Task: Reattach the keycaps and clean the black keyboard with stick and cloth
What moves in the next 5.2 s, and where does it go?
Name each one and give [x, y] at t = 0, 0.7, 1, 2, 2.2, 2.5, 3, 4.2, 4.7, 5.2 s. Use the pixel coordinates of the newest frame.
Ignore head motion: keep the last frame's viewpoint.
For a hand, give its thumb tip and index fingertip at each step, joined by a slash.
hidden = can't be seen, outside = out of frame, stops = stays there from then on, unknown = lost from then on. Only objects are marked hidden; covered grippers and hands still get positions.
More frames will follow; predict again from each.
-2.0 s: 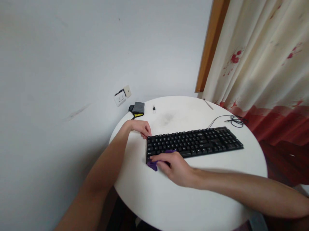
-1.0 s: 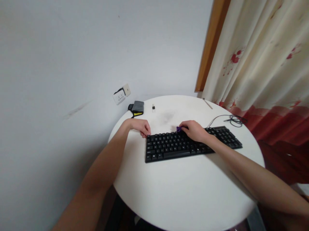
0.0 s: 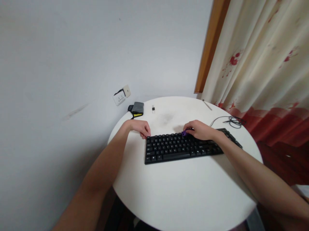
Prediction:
purple cloth: [185, 133] [171, 151] [168, 169] [181, 162] [201, 130] [189, 130] [192, 126] [189, 130] [195, 131] [201, 129]
right hand: [188, 131]/[184, 133] [168, 158]/[160, 160] [173, 161]/[165, 161] [181, 147]/[176, 148] [202, 122]/[198, 123] [191, 131]/[189, 132] [193, 123]/[188, 122] [193, 128]/[188, 129] [199, 127]/[194, 128] [205, 129]/[200, 130]

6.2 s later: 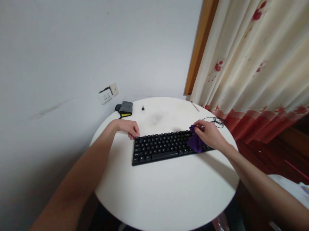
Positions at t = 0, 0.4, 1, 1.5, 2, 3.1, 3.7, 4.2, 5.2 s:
purple cloth: [195, 141] [174, 154] [195, 134] [196, 139] [206, 158] [207, 143] [198, 134] stops
right hand: [195, 129]/[192, 129] [178, 151]/[173, 151] [193, 124]/[190, 124] [191, 131]/[189, 130] [202, 150]/[198, 150] [209, 153]/[201, 150] [200, 133]/[195, 132] [200, 135]/[194, 136] [202, 134]/[197, 133]

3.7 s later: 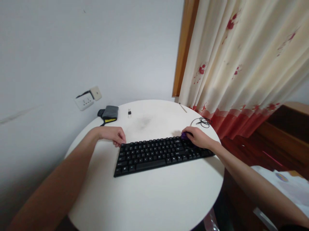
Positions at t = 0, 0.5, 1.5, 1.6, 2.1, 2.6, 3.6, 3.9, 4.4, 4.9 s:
purple cloth: [185, 136] [184, 137] [186, 135] [189, 137] [204, 154] [187, 128] [200, 156] [208, 156] [202, 142] [203, 152]
right hand: [187, 135]/[182, 135] [187, 137]/[182, 138] [189, 136]/[184, 135] [190, 140]/[184, 138] [206, 162]/[195, 156] [191, 129]/[186, 127] [203, 175]/[191, 171] [218, 170]/[207, 165] [201, 133]/[197, 134] [197, 141]/[195, 142]

